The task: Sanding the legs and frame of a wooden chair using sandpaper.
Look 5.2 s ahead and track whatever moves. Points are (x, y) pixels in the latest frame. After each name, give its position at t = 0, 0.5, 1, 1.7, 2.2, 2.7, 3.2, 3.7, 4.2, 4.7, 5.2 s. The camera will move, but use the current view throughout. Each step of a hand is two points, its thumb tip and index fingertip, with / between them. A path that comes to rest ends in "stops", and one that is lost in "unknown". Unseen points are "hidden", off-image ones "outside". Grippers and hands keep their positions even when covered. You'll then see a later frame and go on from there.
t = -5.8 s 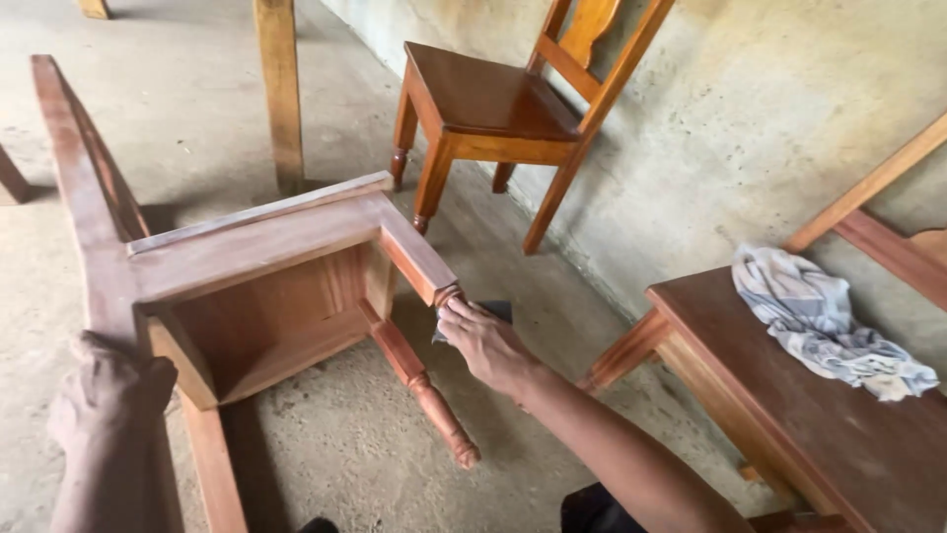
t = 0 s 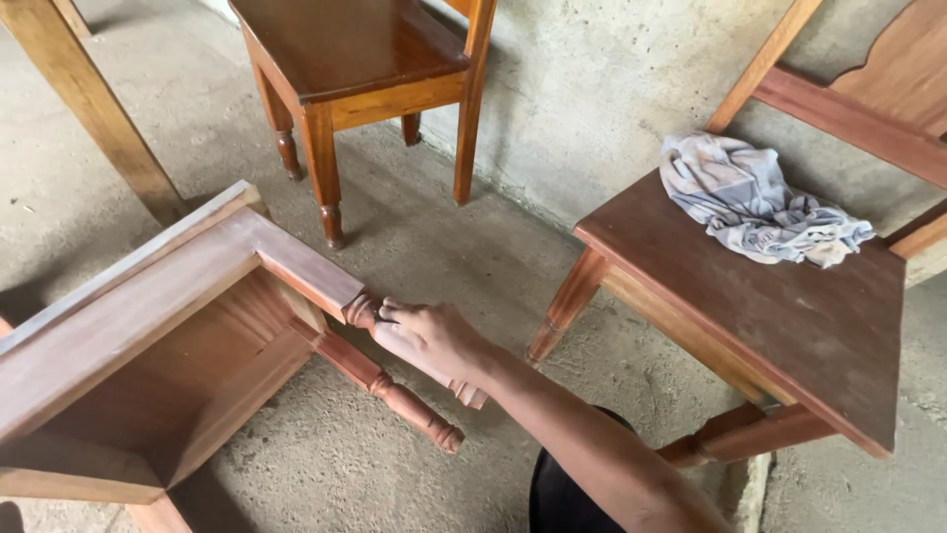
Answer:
dark grey folded sandpaper: (388, 314) (385, 335) (442, 379) (374, 334) (406, 283) (340, 319) (352, 319) (449, 406) (364, 375) (266, 326) (293, 292)
right hand: (397, 338)/(384, 326) (415, 348)/(391, 339) (441, 370)/(426, 374) (395, 362)/(389, 373) (411, 285)/(402, 290) (363, 344)/(360, 355) (369, 339)/(360, 359) (458, 420)/(451, 426) (395, 351)/(379, 351) (369, 335)/(364, 295) (378, 335)/(372, 259)

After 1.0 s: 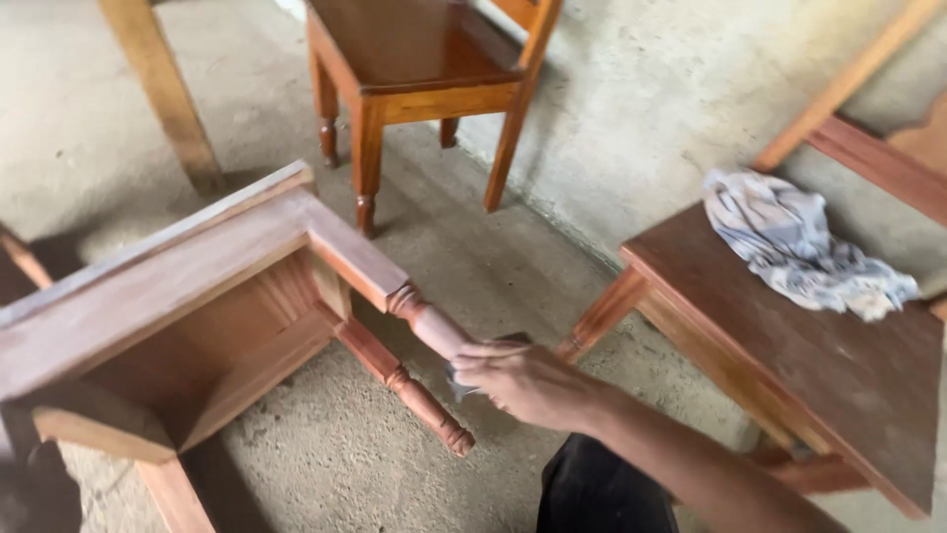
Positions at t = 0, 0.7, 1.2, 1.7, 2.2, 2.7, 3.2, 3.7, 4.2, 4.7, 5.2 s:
dark grey folded sandpaper: (473, 378) (409, 325) (447, 279) (377, 306) (388, 308) (476, 405) (400, 363) (304, 303) (331, 274) (335, 269) (325, 257)
right hand: (473, 368)/(458, 370) (426, 355)/(420, 365) (453, 282)/(443, 285) (396, 334)/(392, 344) (402, 329)/(391, 348) (484, 420)/(476, 426) (431, 344)/(413, 342) (406, 325)/(406, 285) (412, 326)/(414, 252) (412, 328)/(415, 272) (402, 314)/(416, 263)

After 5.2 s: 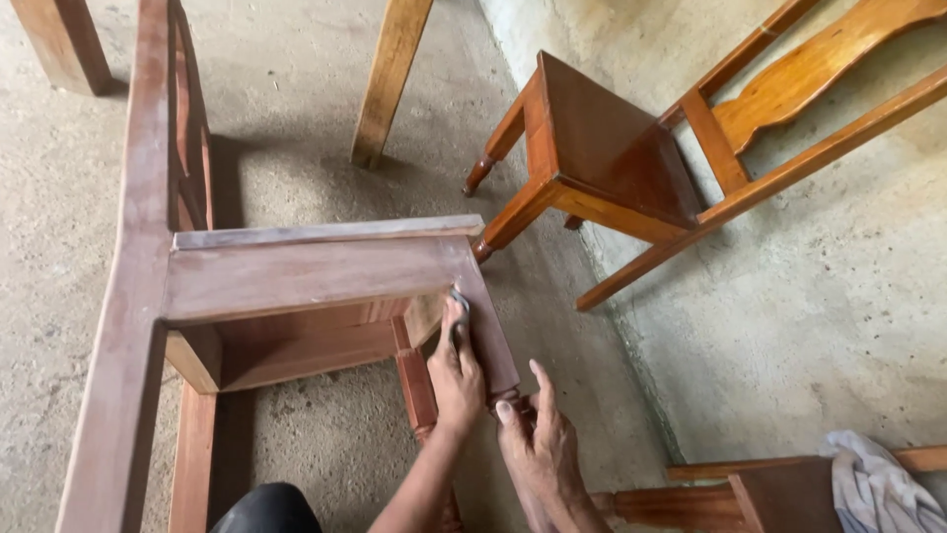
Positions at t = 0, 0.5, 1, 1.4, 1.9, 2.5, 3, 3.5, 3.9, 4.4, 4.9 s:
dark grey folded sandpaper: (460, 311) (467, 340) (463, 312) (451, 318) (477, 384) (466, 334) (498, 370) (458, 368) (455, 351) (487, 390) (502, 419)
left hand: (460, 345)/(457, 312) (465, 353)/(464, 321) (465, 342)/(462, 313) (459, 341)/(459, 323) (476, 392)/(467, 360) (474, 366)/(466, 332) (499, 401)/(506, 368) (452, 369)/(465, 355) (464, 368)/(465, 354) (486, 400)/(477, 365) (491, 429)/(517, 415)
right hand: (501, 407)/(535, 363) (504, 400)/(530, 363) (506, 404)/(526, 369) (511, 397)/(530, 365) (512, 395)/(528, 366) (517, 396)/(528, 366) (545, 450)/(539, 421) (533, 463)/(530, 444) (521, 461)/(530, 445) (534, 456)/(533, 443) (559, 459)/(545, 440)

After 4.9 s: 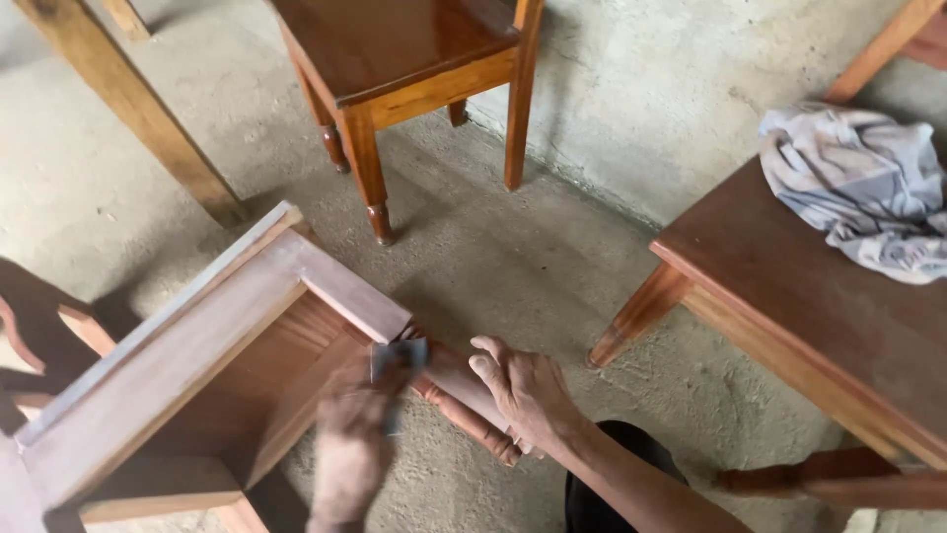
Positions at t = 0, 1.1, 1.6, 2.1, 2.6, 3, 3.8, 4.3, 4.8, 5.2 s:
dark grey folded sandpaper: (397, 367) (445, 349) (498, 432) (418, 389) (428, 381) (416, 379) (412, 359) (424, 351) (412, 370) (419, 342)
left hand: (392, 382)/(409, 353) (456, 347)/(457, 349) (479, 453)/(484, 422) (398, 382)/(432, 373) (394, 369)/(424, 378) (395, 374)/(416, 374) (408, 386)/(410, 346) (432, 361)/(437, 335) (419, 403)/(423, 369) (389, 368)/(419, 349)
right hand: (477, 358)/(474, 345) (507, 371)/(506, 352) (525, 373)/(523, 343) (524, 372)/(517, 354) (527, 370)/(519, 364) stops

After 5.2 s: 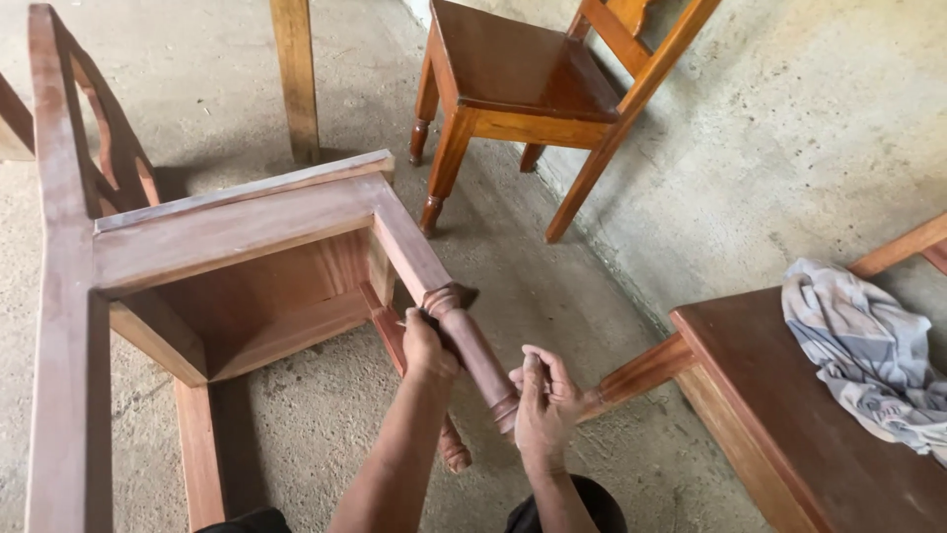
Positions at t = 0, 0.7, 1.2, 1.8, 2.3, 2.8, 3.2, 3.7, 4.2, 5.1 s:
dark grey folded sandpaper: (441, 309) (422, 332) (421, 329) (428, 336) (460, 407) (431, 370) (461, 289) (470, 301) (489, 315) (524, 341)
left hand: (408, 318)/(438, 317) (405, 317)/(419, 314) (406, 323)/(423, 322) (410, 320)/(431, 318) (446, 415)/(457, 403) (415, 379)/(426, 353) (460, 314)/(470, 288) (477, 308)/(477, 304) (488, 301)/(455, 328) (469, 392)/(479, 390)

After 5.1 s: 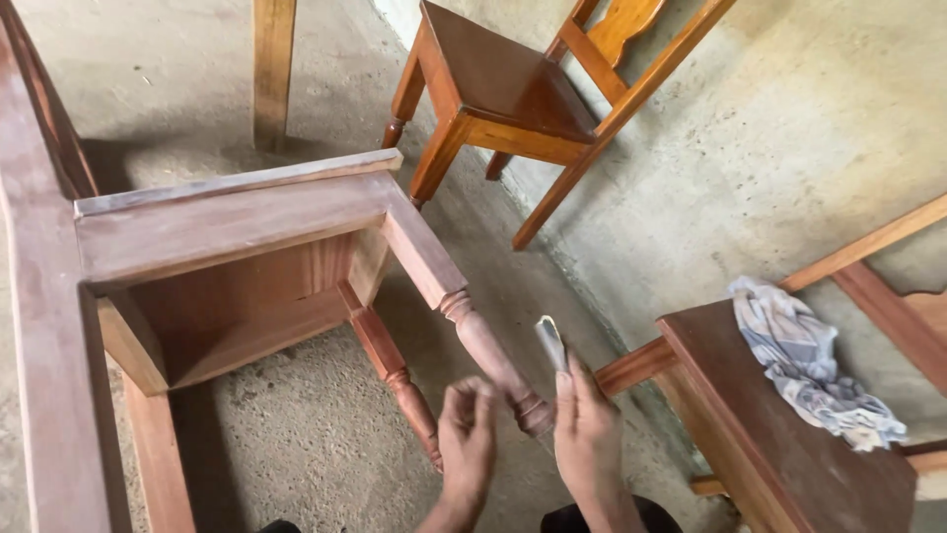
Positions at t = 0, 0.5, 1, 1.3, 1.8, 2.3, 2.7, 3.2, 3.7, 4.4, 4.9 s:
dark grey folded sandpaper: (552, 343) (476, 353) (587, 414) (522, 389) (518, 439) (518, 419) (505, 418) (539, 444) (583, 457) (567, 414) (520, 392)
left hand: (493, 391)/(497, 390) (484, 380)/(530, 375) (496, 405)/(554, 412) (425, 395)/(411, 390) (494, 283)/(455, 253) (491, 293)/(459, 257) (492, 299)/(462, 263) (492, 289)/(464, 256) (489, 298)/(462, 268) stops
right hand: (552, 376)/(548, 354) (496, 379)/(478, 355) (586, 416)/(576, 392) (537, 407)/(526, 388) (533, 407)/(503, 400) (548, 413)/(516, 403) (540, 405)/(513, 401) (544, 408)/(515, 402) (592, 456)/(573, 447) (577, 438)/(574, 404) (540, 418)/(530, 391)

